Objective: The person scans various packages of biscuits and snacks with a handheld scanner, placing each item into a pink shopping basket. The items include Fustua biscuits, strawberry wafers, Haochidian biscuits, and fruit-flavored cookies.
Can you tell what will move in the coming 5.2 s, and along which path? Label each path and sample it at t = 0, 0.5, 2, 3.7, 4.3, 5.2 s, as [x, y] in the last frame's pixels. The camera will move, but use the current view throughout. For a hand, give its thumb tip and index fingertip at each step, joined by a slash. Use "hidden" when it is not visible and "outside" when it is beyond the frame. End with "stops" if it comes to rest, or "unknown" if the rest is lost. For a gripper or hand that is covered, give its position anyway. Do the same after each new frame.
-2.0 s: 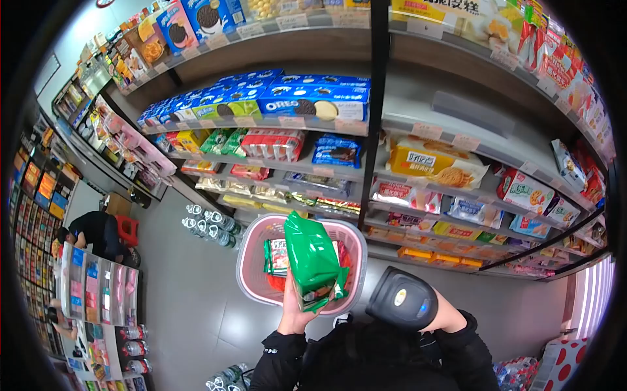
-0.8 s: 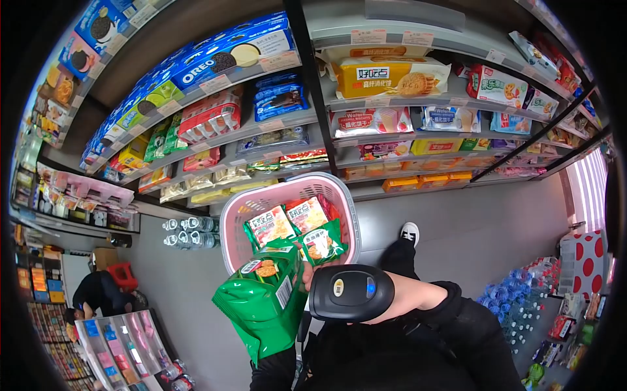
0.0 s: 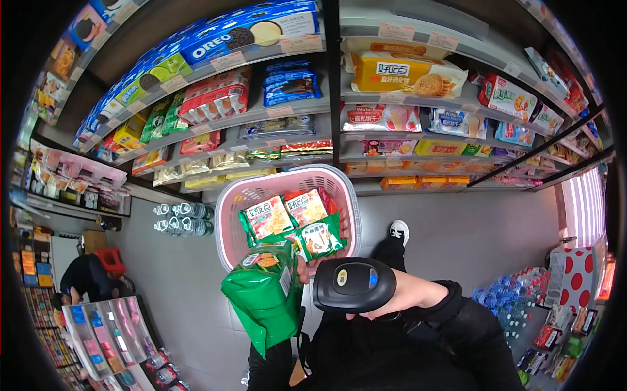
black handheld barcode scanner: [354, 284] [349, 287] [310, 184] [542, 214] [565, 211] [578, 109]
green biscuit pack: [265, 295] [288, 284] [292, 201] hidden [323, 199] [323, 199]
left hand: [283, 284]/[304, 283] [250, 277]/[267, 270] [275, 209]/[260, 205] [466, 219]/[460, 209] [505, 196]/[501, 189] [561, 78]/[553, 59]
right hand: [364, 317]/[347, 300] [358, 316]/[340, 281] [316, 197]/[313, 199] [545, 232]/[543, 212] [564, 224]/[563, 210] [576, 116]/[578, 102]

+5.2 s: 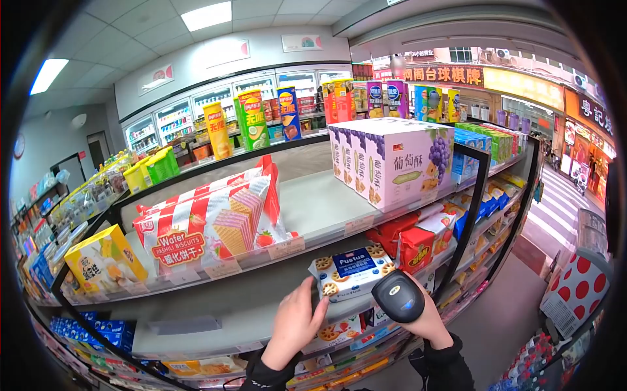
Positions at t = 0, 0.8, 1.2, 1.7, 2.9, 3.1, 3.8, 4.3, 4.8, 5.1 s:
black handheld barcode scanner: [399, 296] [389, 284] [388, 301] [399, 319] outside outside outside outside outside outside
blue and white Fustua biscuit pack: [353, 272] [350, 273] [339, 277] [336, 297] outside outside outside outside outside outside
left hand: [327, 303]/[311, 281] [334, 288]/[315, 275] [304, 291]/[299, 280] [293, 305]/[279, 285] outside outside outside outside outside outside
right hand: [391, 317]/[401, 279] [385, 306]/[387, 269] [377, 326]/[381, 280] [385, 343]/[386, 303] outside outside outside outside outside outside

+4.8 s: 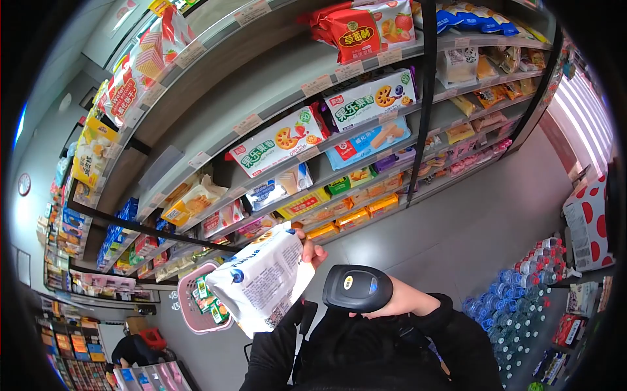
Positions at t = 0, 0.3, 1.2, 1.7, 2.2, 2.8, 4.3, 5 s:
black handheld barcode scanner: [358, 288] [361, 278] [218, 304] [194, 316] [189, 307] [197, 278] hidden [359, 272]
blue and white Fustua biscuit pack: [261, 279] [265, 275] [191, 312] [210, 321] [202, 313] [205, 281] stops
left hand: [274, 249]/[300, 235] [278, 247]/[304, 230] [173, 298]/[185, 279] [181, 314]/[190, 311] [185, 310]/[193, 309] [193, 280]/[195, 288] unknown
right hand: [362, 315]/[351, 298] [364, 305]/[355, 291] [222, 325]/[219, 315] [197, 335]/[192, 316] [191, 318]/[190, 307] [199, 285]/[199, 283] unknown

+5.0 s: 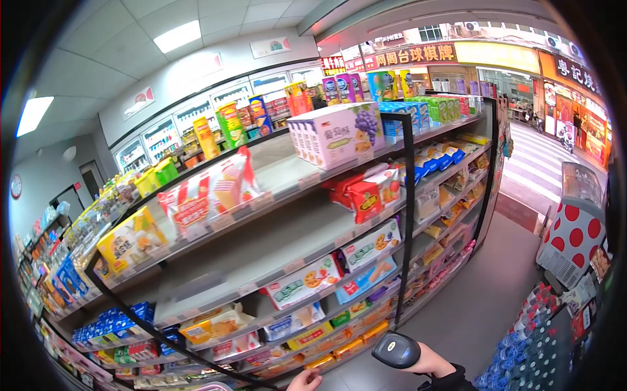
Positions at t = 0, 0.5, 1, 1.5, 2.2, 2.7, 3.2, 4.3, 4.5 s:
black handheld barcode scanner: [396, 350] [447, 319] [448, 280] [401, 203] [400, 197] [409, 200] [438, 226] [417, 348] [408, 355]
red and white strawberry pastry pack: [375, 195] [375, 195] [375, 195] [374, 198] [377, 199] [383, 201] [395, 226] [321, 347] [320, 357]
left hand: [320, 378]/[317, 371] [369, 337]/[365, 332] [379, 261]/[378, 251] [367, 212]/[349, 199] [363, 210]/[347, 195] [364, 212]/[352, 190] [383, 229]/[368, 210] [338, 326]/[358, 329] [335, 331]/[361, 332]
right hand: [394, 368]/[391, 349] [444, 337]/[442, 319] [446, 296]/[446, 279] [398, 218]/[403, 188] [394, 212]/[399, 193] [400, 216]/[402, 192] [429, 240]/[429, 211] [426, 364]/[412, 342] [419, 371]/[405, 357]

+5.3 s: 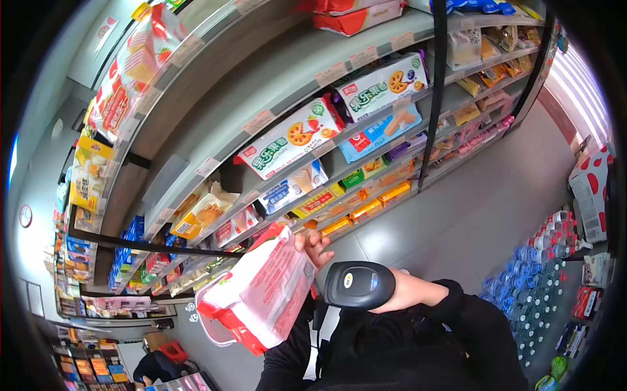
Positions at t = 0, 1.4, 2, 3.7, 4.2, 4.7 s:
black handheld barcode scanner: [359, 285] [214, 311] [208, 317] hidden hidden hidden
red and white strawberry pastry pack: [260, 290] [224, 329] [207, 326] [192, 311] hidden hidden
left hand: [283, 251]/[299, 249] [202, 322]/[212, 317] [217, 336]/[224, 331] unknown
right hand: [369, 310]/[355, 282] [218, 332]/[214, 316] [212, 325]/[208, 316] unknown

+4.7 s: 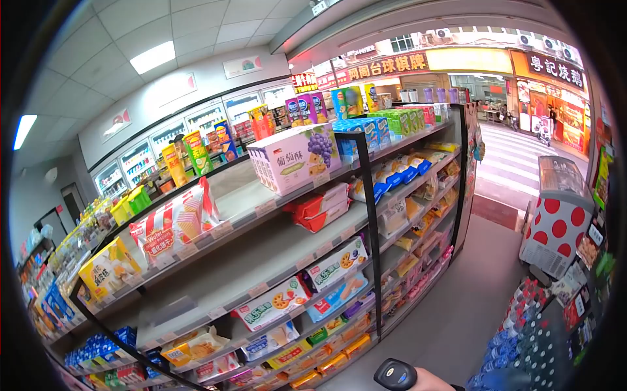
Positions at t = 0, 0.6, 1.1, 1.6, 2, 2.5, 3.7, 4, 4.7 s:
black handheld barcode scanner: hidden [432, 341] [375, 244] [344, 183] [342, 190] [342, 200] [404, 324] [398, 372] [391, 380]
red and white strawberry pastry pack: [319, 202] [319, 202] [319, 202] [317, 210] [323, 209] [320, 211] [358, 306] [334, 361] outside

